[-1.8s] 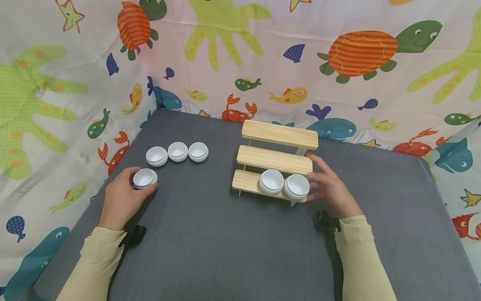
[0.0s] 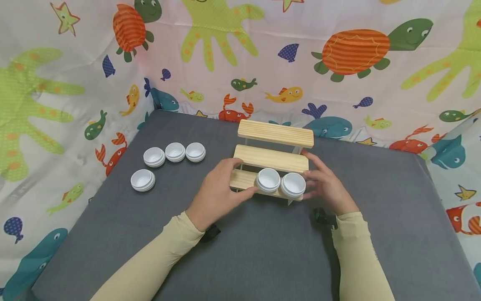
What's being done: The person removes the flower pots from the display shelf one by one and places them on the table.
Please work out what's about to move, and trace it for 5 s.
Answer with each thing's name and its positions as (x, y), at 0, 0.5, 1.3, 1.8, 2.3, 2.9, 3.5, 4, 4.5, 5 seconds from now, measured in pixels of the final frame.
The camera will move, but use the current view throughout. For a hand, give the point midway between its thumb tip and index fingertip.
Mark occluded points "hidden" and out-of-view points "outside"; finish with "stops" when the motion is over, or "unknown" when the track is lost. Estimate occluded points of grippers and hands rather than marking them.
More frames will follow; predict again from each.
small white flower pot: (268, 181) (268, 180) (269, 180) (263, 180) (239, 181) (214, 177) (188, 176) (170, 174) (166, 172) (166, 172)
left hand: (251, 176) (271, 181) (273, 179) (268, 179) (245, 180) (220, 176) (193, 174) (177, 171) (172, 169) (171, 170)

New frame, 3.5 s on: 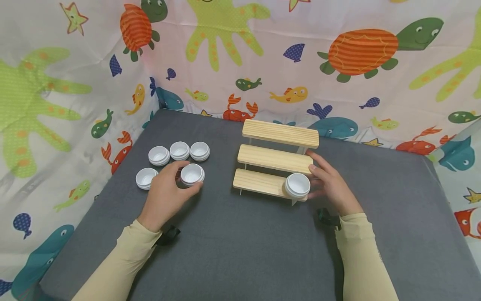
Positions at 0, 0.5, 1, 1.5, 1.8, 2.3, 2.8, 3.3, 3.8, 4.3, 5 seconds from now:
small white flower pot: (192, 175) (175, 173) stops
left hand: (197, 174) (181, 170) (177, 168) (175, 169) (175, 169) (175, 169) (175, 170) (175, 170) (175, 171) (176, 171) (180, 168)

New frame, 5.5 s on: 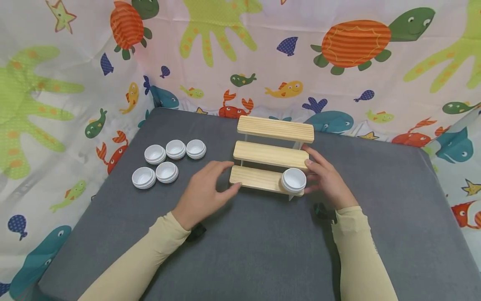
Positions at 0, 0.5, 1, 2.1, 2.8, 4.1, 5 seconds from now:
small white flower pot: (294, 181) (294, 181) (294, 180) (266, 182) (219, 171) (188, 168) (188, 166)
left hand: (239, 175) (289, 182) (298, 179) (271, 180) (225, 169) (194, 167) (194, 164)

